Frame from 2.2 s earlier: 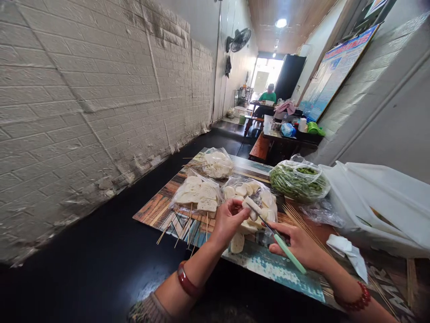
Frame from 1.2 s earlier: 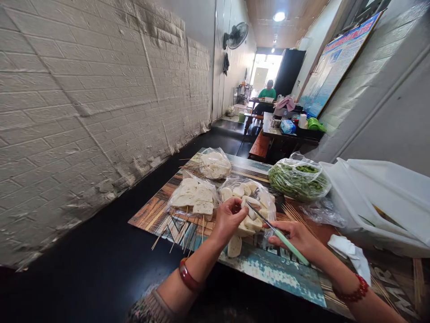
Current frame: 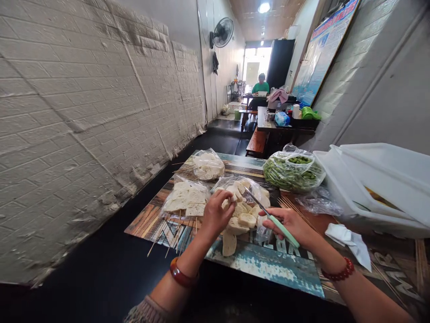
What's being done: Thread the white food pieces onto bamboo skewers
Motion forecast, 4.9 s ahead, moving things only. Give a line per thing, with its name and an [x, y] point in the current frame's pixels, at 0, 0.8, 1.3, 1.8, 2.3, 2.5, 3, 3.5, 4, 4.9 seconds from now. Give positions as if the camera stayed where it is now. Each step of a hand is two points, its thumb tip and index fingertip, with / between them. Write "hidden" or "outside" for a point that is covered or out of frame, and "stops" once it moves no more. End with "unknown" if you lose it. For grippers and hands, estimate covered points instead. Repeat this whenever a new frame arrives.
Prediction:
green-handled scissors: [272, 218] [270, 227] [268, 224] [278, 208] [269, 202] [279, 203] [303, 191] [309, 191] [308, 193] [288, 197]
left hand: [233, 203]/[235, 202] [239, 201]/[237, 194] [237, 203]/[241, 200] [231, 198]/[235, 189] [244, 194]/[248, 191] [248, 197]/[250, 199] [261, 199]/[265, 194] [260, 200]/[263, 195] [246, 185]/[244, 194] unknown
right hand: [260, 223]/[257, 221] [261, 233]/[251, 229] [258, 230]/[253, 230] [270, 211]/[264, 206] [262, 205]/[265, 193] [270, 201]/[271, 192] [288, 197]/[291, 189] [296, 195]/[298, 187] [294, 197]/[296, 188] [275, 202]/[281, 193]

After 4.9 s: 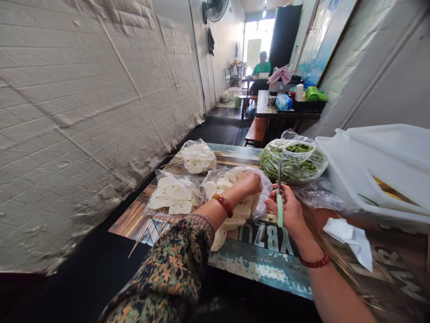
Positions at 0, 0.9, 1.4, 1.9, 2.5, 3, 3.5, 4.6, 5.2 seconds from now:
green-handled scissors: [279, 193] [298, 188] [299, 187] [299, 188] [300, 189] [300, 188] [299, 187] hidden [252, 249]
thick white bun piece: hidden hidden hidden hidden hidden hidden [262, 197] [205, 194] [194, 198]
right hand: [265, 198]/[272, 188] [281, 192]/[287, 184] [283, 190]/[290, 183] stops

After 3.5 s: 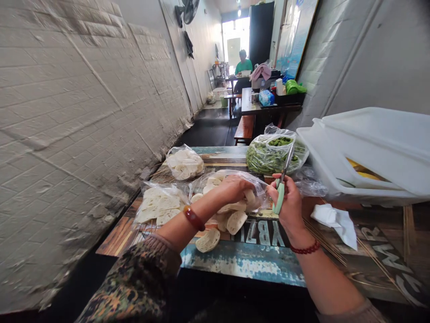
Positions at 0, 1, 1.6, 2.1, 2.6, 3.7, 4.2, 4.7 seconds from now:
green-handled scissors: [282, 181] hidden [240, 249] [230, 246] [230, 247] [235, 249] [235, 251] [240, 253]
thick white bun piece: [249, 196] [188, 201] [176, 207] [177, 210] [178, 213] [186, 219] [190, 220] [196, 220]
left hand: [242, 196]/[250, 196] [184, 207]/[191, 194] [171, 208]/[178, 206] [172, 220]/[178, 204] [173, 224]/[179, 207] [180, 224]/[184, 211] [186, 224]/[190, 216] [192, 222]/[195, 215]

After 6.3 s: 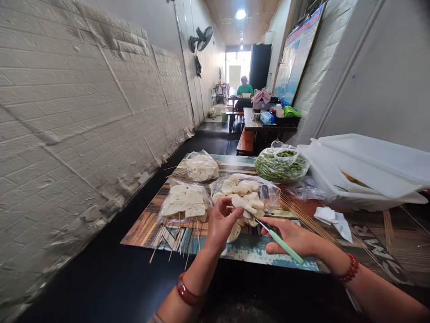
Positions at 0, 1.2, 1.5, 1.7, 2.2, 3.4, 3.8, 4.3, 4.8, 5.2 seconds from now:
green-handled scissors: [272, 233] [275, 232] [275, 231] [272, 232] [274, 234] [267, 224] [268, 219] [273, 219] [271, 215] [279, 196]
thick white bun piece: [243, 206] [245, 204] [246, 204] [244, 203] [246, 204] [244, 204] [244, 201] [245, 199] [243, 197] [232, 194]
left hand: [244, 208]/[236, 203] [248, 206]/[240, 204] [247, 205]/[239, 204] [246, 204]/[238, 205] [247, 206]/[239, 203] [242, 203]/[239, 204] [242, 200]/[239, 203] [244, 200]/[241, 200] [243, 201]/[242, 198] [228, 188]/[225, 188]
right hand: [265, 251]/[258, 230] [265, 244]/[259, 233] [265, 240]/[259, 233] [262, 239]/[259, 236] [266, 246]/[259, 231] [258, 235]/[255, 227] [259, 227]/[262, 230] [265, 229]/[265, 228] [261, 223]/[261, 225] [268, 197]/[263, 196]

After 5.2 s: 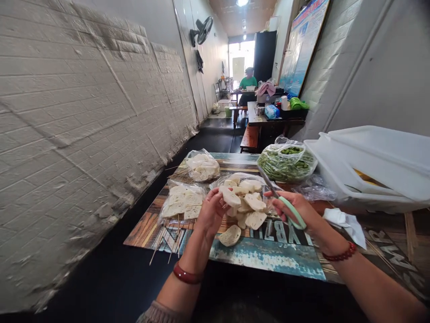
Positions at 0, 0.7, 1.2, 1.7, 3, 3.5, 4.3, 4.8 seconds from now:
green-handled scissors: [281, 199] [293, 180] [296, 181] [301, 179] [276, 205] [278, 196] [279, 198] [278, 200]
thick white bun piece: [230, 196] [237, 187] hidden hidden hidden hidden hidden hidden
left hand: [226, 191]/[223, 190] [233, 185]/[234, 180] [251, 183]/[255, 184] unknown
right hand: [269, 200]/[264, 198] [290, 178]/[282, 176] [293, 179]/[284, 176] [299, 178]/[288, 173] [270, 208]/[265, 197] [272, 194]/[272, 184] [274, 197]/[276, 188] [277, 201]/[274, 193]

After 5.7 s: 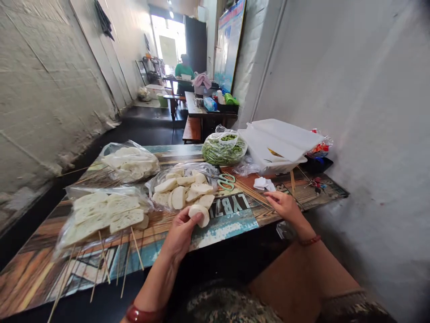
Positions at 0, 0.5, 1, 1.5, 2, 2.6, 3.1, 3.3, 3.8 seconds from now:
oval white bun slice: [199, 214] [186, 222] [186, 222] [187, 217] [183, 219] [179, 218] [180, 221] stops
bamboo skewer: hidden hidden [262, 192] [250, 232] [232, 251] [223, 258] [220, 264] stops
left hand: [201, 212]/[201, 209] [186, 222]/[185, 217] [185, 222]/[186, 217] [187, 218]/[189, 209] [178, 219]/[184, 212] [176, 215]/[181, 209] [177, 219]/[182, 213] [175, 220]/[180, 214] [177, 223]/[180, 215]
right hand: [266, 197]/[262, 194] [253, 197]/[255, 200] [261, 195]/[258, 190] [244, 218]/[238, 217] [219, 233]/[210, 228] [211, 247]/[198, 236] [207, 250]/[196, 235] [205, 250]/[194, 235] [205, 249]/[194, 238]

